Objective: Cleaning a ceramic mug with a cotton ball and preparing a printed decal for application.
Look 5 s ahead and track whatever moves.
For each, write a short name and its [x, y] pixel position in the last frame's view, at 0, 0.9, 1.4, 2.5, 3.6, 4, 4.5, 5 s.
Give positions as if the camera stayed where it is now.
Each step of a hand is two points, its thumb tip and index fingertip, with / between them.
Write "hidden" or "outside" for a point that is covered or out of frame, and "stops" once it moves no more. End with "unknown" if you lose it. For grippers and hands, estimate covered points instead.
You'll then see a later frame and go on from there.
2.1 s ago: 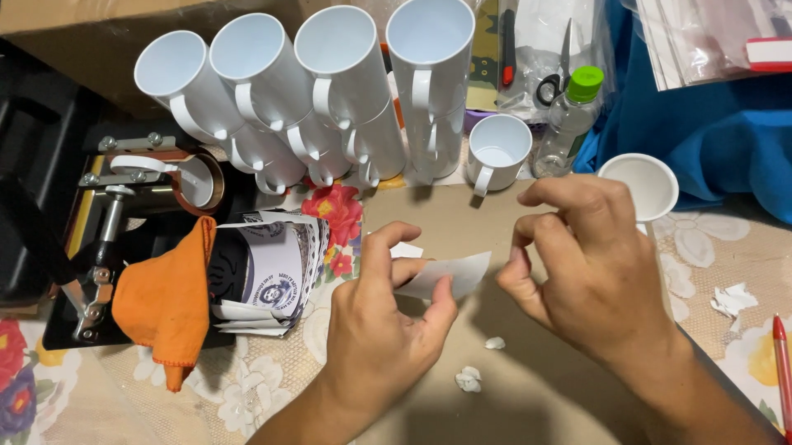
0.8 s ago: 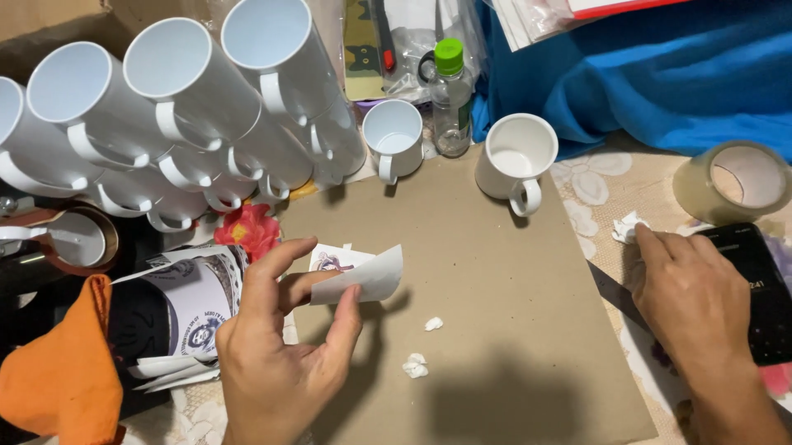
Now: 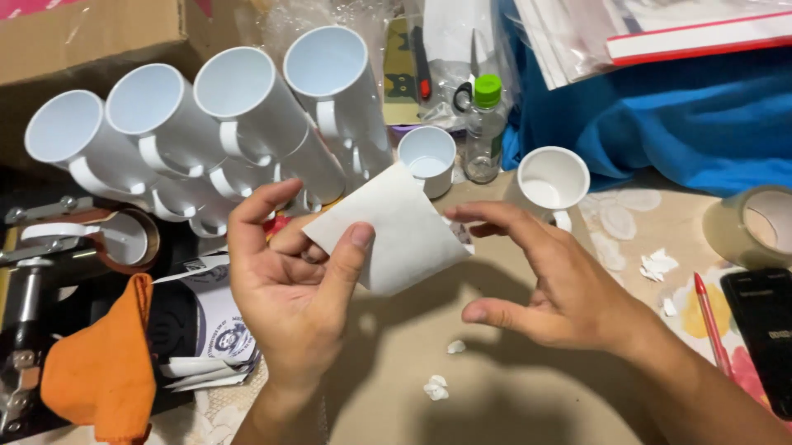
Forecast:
printed paper decal strip: [390, 231] [346, 241] [342, 252] [355, 276] [360, 257] [368, 253] [357, 249] [357, 252]
left hand: [359, 236]/[296, 194] [365, 260]/[362, 234] [384, 285]/[363, 244] [421, 290]/[401, 268] [418, 291]/[402, 269] [414, 285]/[398, 255] [405, 283]/[374, 245] [418, 283]/[389, 256]
right hand: [466, 306]/[460, 215] [431, 286]/[450, 249] [436, 273]/[447, 263] [428, 269]/[431, 261] [423, 270]/[439, 277] [423, 271]/[446, 277] [422, 267]/[432, 261] [426, 263]/[432, 260]

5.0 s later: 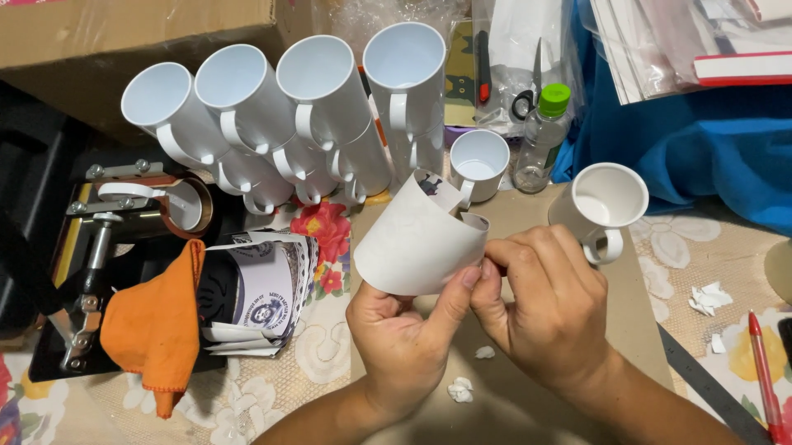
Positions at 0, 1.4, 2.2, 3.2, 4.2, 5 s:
printed paper decal strip: [417, 240] [420, 244] [418, 247] [269, 304] [202, 280] [226, 316]
left hand: [474, 277]/[447, 248] [473, 278]/[446, 248] [465, 279]/[434, 247] [313, 327]/[252, 298] [191, 323]/[160, 280] [200, 378]/[208, 364]
right hand: [487, 258]/[490, 257] [493, 259]/[503, 268] [501, 251]/[513, 265] [499, 372]/[503, 359] [725, 320]/[726, 295] [626, 328]/[626, 313]

